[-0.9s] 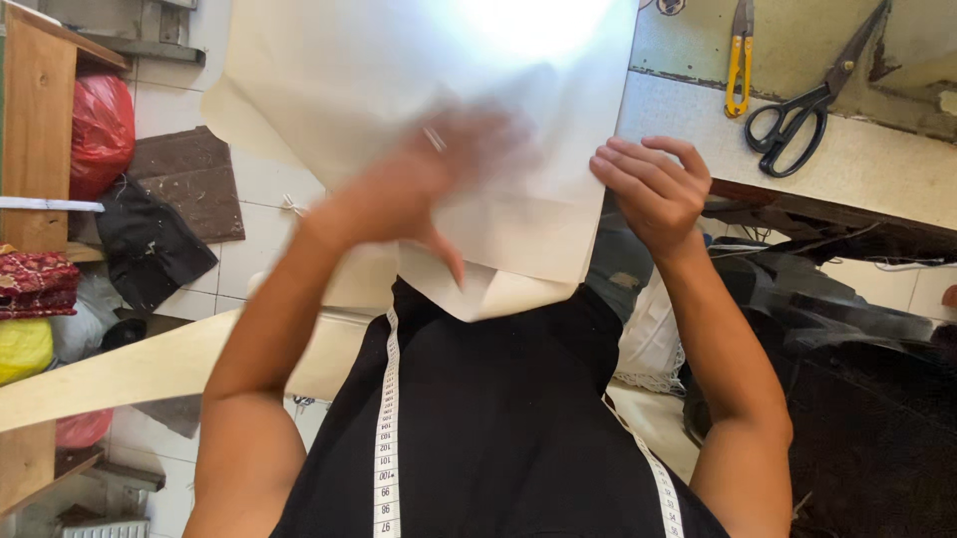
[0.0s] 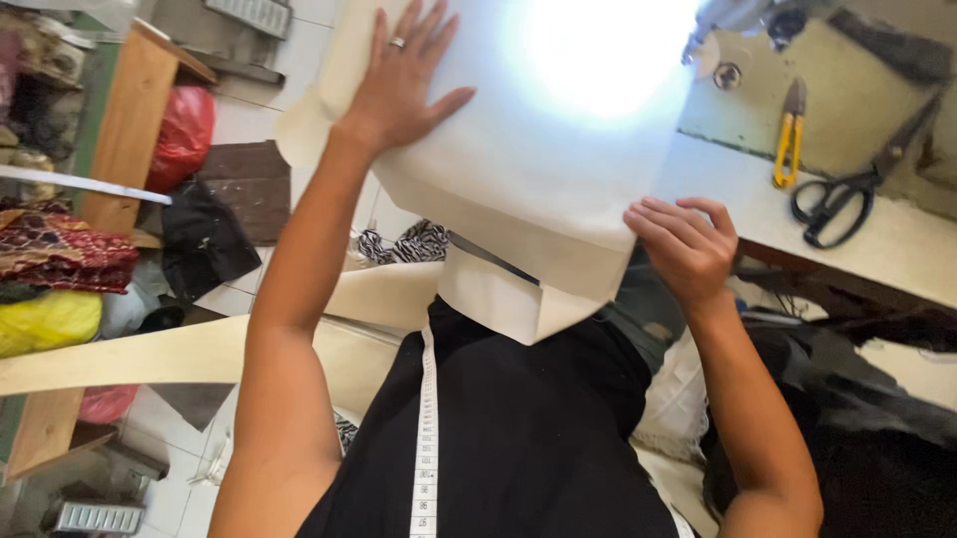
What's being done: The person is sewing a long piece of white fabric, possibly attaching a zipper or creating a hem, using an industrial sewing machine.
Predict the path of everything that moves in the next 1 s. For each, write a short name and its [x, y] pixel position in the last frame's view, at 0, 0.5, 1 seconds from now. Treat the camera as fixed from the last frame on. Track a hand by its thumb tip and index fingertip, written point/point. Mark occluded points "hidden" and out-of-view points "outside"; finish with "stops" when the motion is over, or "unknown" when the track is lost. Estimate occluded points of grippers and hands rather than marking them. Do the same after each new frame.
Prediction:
long white fabric: [501, 127] [514, 124] [515, 88]
left hand: [472, 90]/[457, 17] [539, 139]/[558, 68] [585, 233]/[644, 181]

